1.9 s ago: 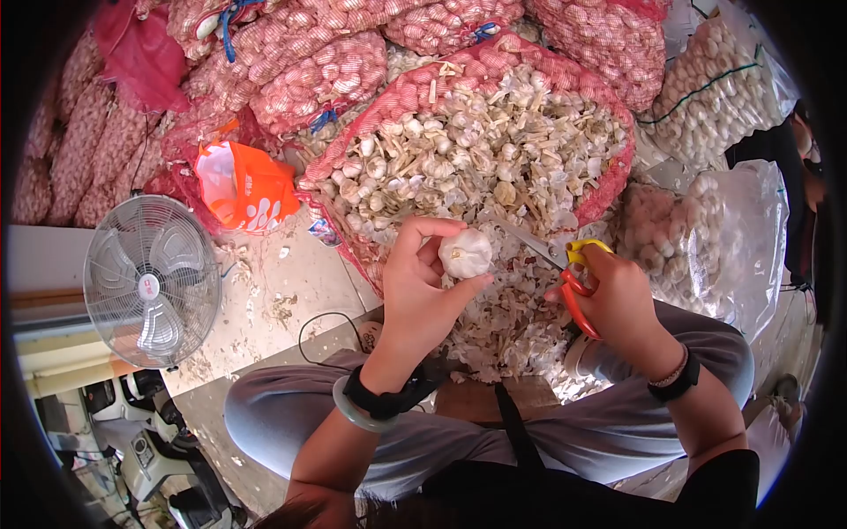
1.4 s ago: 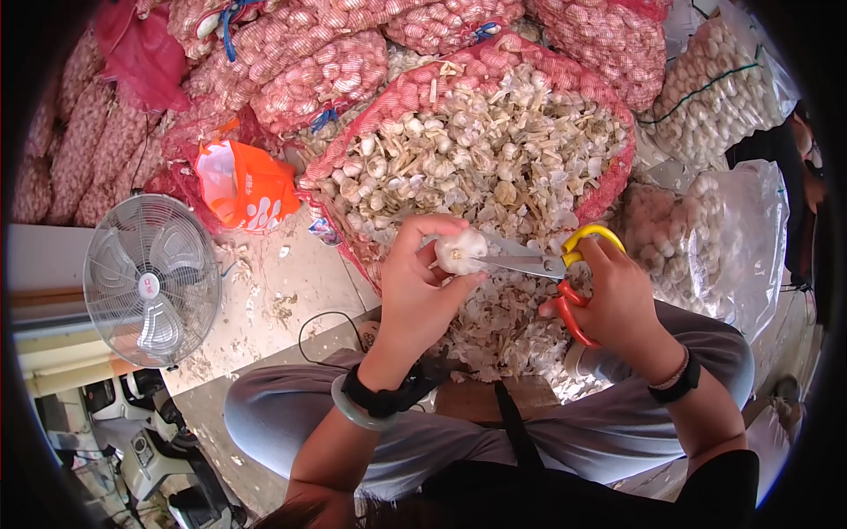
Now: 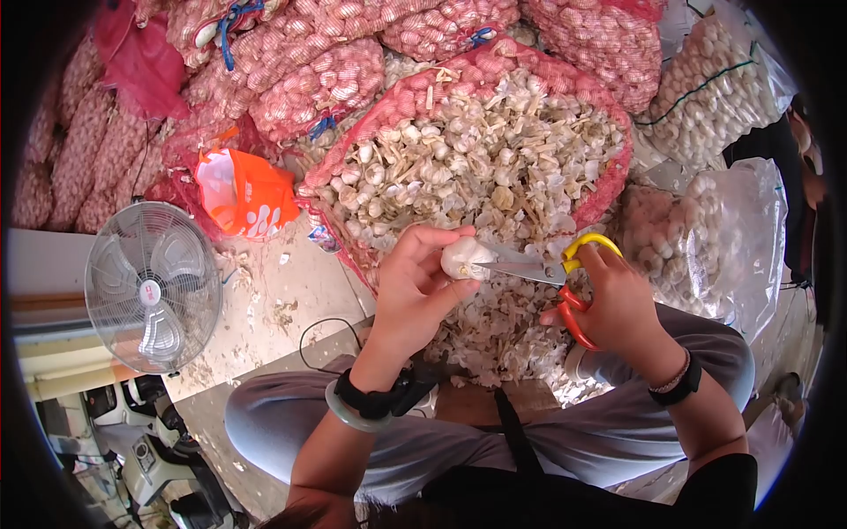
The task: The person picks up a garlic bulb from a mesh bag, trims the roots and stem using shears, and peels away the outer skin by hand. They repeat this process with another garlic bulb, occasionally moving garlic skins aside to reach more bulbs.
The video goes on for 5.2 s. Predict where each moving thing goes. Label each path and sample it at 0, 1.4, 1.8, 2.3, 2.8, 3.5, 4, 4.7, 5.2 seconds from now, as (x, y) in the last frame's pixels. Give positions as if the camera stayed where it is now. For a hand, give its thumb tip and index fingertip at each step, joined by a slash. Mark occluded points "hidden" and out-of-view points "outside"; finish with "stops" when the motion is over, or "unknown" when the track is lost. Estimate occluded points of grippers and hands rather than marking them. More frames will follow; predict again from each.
shears with yellow and orange handles: (556, 272) (546, 272) (571, 247) (557, 265) (563, 259) (585, 249) (580, 255) (558, 275) (595, 245)
white garlic bulb: (467, 259) (517, 295) (528, 295) (531, 296) (536, 297) (534, 301) (533, 304) (535, 306) (541, 310)
left hand: (475, 284)/(458, 239) (527, 324)/(513, 283) (536, 320)/(513, 277) (545, 320)/(527, 279) (548, 323)/(534, 281) (522, 294)/(531, 266) (520, 296)/(533, 272) (530, 297)/(546, 275) (548, 339)/(550, 293)
right hand: (549, 310)/(580, 257) (547, 297)/(558, 264) (563, 289)/(577, 257) (555, 308)/(573, 261) (560, 302)/(576, 256) (566, 290)/(574, 250) (570, 290)/(580, 269) (561, 308)/(568, 265) (580, 276)/(587, 243)

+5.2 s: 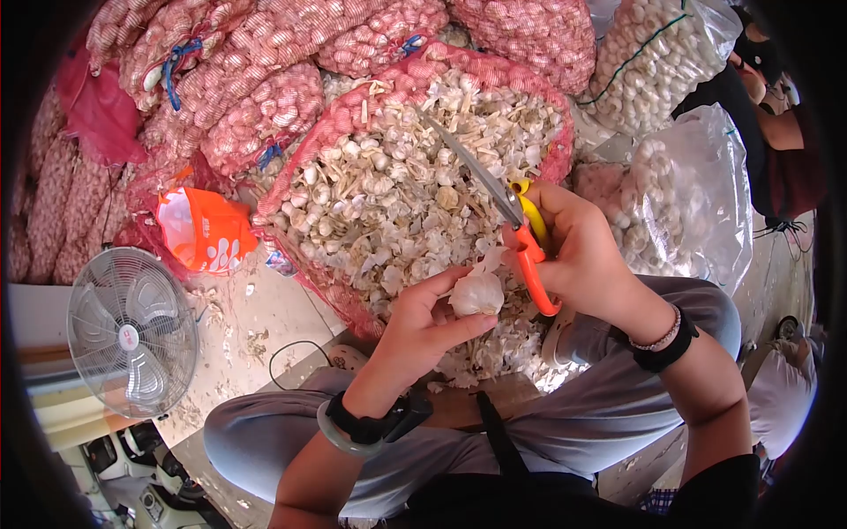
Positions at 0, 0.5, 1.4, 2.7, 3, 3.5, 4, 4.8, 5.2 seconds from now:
shears with yellow and orange handles: (515, 217) (575, 148) (543, 182) (723, 83) (690, 43) (649, 42) (643, 49) (530, 122) (591, 72)
white garlic bulb: (476, 295) (481, 296) (517, 254) hidden hidden hidden hidden hidden hidden
white garlic bulb with stem: hidden hidden hidden hidden hidden hidden hidden (521, 161) (558, 132)
left hand: (488, 323)/(485, 276) (495, 328)/(487, 268) (516, 256)/(519, 236) (454, 262)/(438, 248) (481, 225)/(469, 199) (482, 156)/(485, 143) (485, 147)/(483, 151) (504, 142)/(497, 171) (515, 114)/(515, 153)
right hand: (504, 251)/(507, 217) (539, 202)/(551, 184) (557, 253)/(575, 218) (716, 84)/(716, 93) (694, 63)/(697, 81) (658, 68)/(667, 78) (652, 71)/(661, 83) (524, 172)/(548, 152) (563, 130)/(548, 111)

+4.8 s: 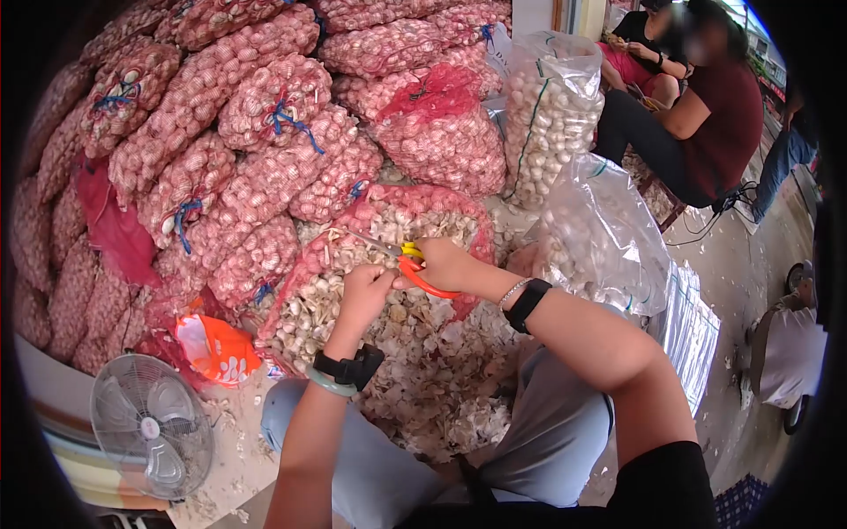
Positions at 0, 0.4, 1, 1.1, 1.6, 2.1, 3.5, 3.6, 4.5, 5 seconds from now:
shears with yellow and orange handles: (398, 253) (416, 210) (425, 209) (422, 211) (418, 223) (405, 252) (412, 237) (417, 227) (411, 243) (418, 238)
white garlic bulb with stem: (401, 279) (403, 258) (405, 252) (400, 253) (352, 244) (356, 250) (354, 246) stops
left hand: (389, 270)/(390, 289) (372, 257)/(379, 279) (373, 251)/(374, 241) (401, 267)/(392, 238) (369, 252)/(352, 231) (378, 258)/(351, 240) (373, 256)/(350, 233) (368, 255)/(346, 230) (356, 251)/(338, 221) (357, 251)/(346, 229)
right hand: (395, 287)/(423, 266) (401, 257)/(403, 244) (404, 243)/(405, 230) (404, 242)/(401, 231) (401, 267)/(424, 235) (399, 288)/(427, 253) (408, 266)/(436, 239) (410, 263)/(440, 233) (413, 270)/(440, 242) (413, 272)/(442, 239)

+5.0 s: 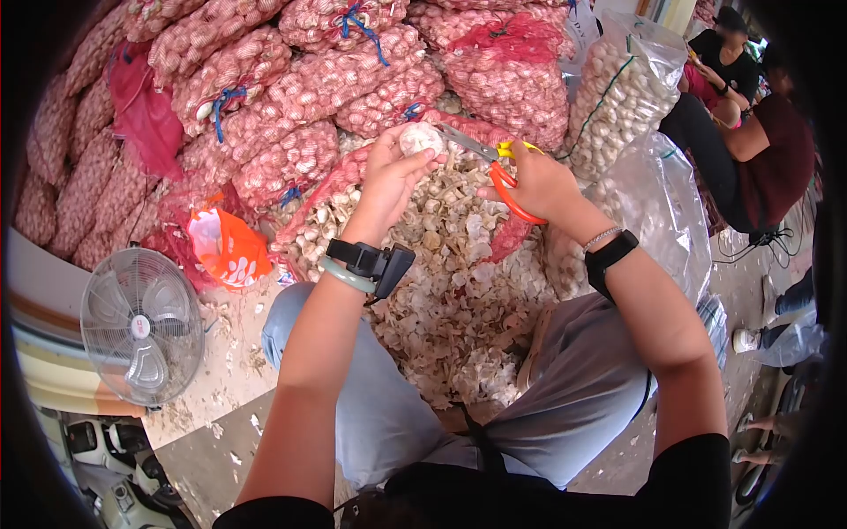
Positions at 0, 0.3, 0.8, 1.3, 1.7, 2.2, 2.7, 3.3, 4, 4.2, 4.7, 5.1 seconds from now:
shears with yellow and orange handles: (492, 155) (490, 161) (498, 136) (488, 138) (497, 141) (518, 122) (497, 139) (485, 159) (487, 159) stops
white garlic bulb with stem: (421, 142) (421, 143) (447, 151) (468, 167) (473, 174) (483, 178) (442, 138) (416, 131) (418, 133) (418, 133) (428, 135) (427, 135)
left hand: (427, 150)/(418, 127) (427, 152)/(420, 122) (440, 156)/(432, 137) (468, 178)/(461, 140) (468, 179)/(463, 142) (477, 192)/(476, 150) (446, 155)/(435, 122) (427, 142)/(407, 123) (413, 134)/(417, 125) (410, 133)/(413, 123) (416, 135)/(426, 133) (420, 140)/(422, 131)
right hand: (483, 187)/(515, 165) (485, 185)/(515, 177) (486, 168)/(514, 157) (480, 181)/(493, 142) (489, 166)/(495, 135) (509, 142)/(523, 138) (489, 173)/(513, 155) (478, 188)/(509, 178) (483, 189)/(517, 169) (483, 187)/(514, 176) (481, 189)/(510, 185) (482, 207)/(521, 165)

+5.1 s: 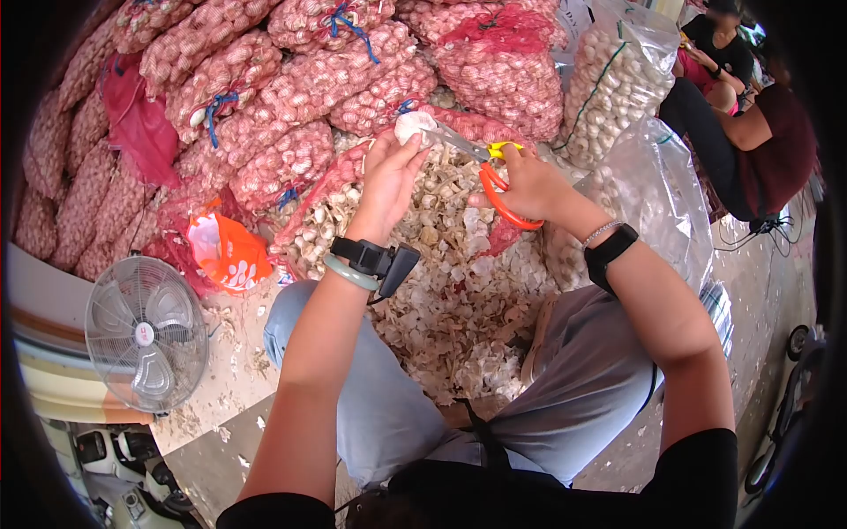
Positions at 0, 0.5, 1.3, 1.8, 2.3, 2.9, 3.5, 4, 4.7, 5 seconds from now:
right hand: (474, 200)/(513, 155) (471, 186)/(503, 184) (483, 180)/(517, 140) (487, 168)/(515, 154) (495, 163)/(528, 166) (471, 193)/(514, 137) (470, 178)/(506, 184) (474, 168)/(511, 205) (475, 182)/(511, 177) (470, 181)/(501, 172)

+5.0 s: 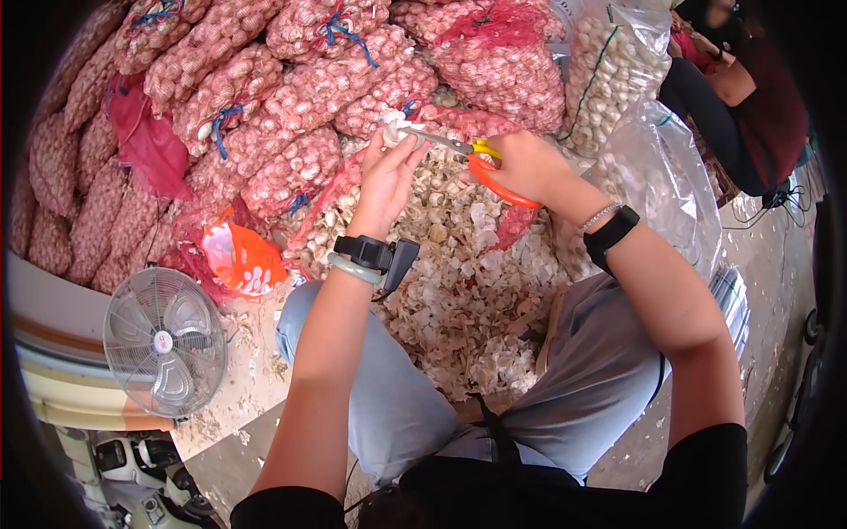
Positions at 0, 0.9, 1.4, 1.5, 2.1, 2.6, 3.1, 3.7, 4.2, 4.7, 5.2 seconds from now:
shears with yellow and orange handles: (466, 149) (475, 134) (474, 142) (477, 145) (476, 140) (471, 142) (470, 154) (469, 145) (464, 153) stops
white garlic bulb with stem: (400, 131) (393, 131) (407, 135) (411, 135) (400, 134) (404, 135) (412, 133) (396, 130) (399, 141) (398, 149) (400, 150)
left hand: (409, 139)/(401, 121) (376, 128)/(403, 121) (412, 139)/(404, 121) (419, 142)/(406, 122) (404, 137)/(392, 121) (415, 142)/(396, 122) (429, 144)/(402, 124) (366, 123)/(404, 121) (375, 123)/(408, 121) (373, 131)/(412, 143) (382, 129)/(409, 143)
right hand: (465, 174)/(497, 163) (466, 177)/(501, 133) (466, 186)/(505, 142) (470, 181)/(506, 147) (474, 172)/(506, 143) (466, 176)/(494, 135) (461, 178)/(502, 182) (463, 183)/(502, 131) (462, 189)/(502, 151) (473, 178)/(492, 122) (469, 185)/(488, 150)

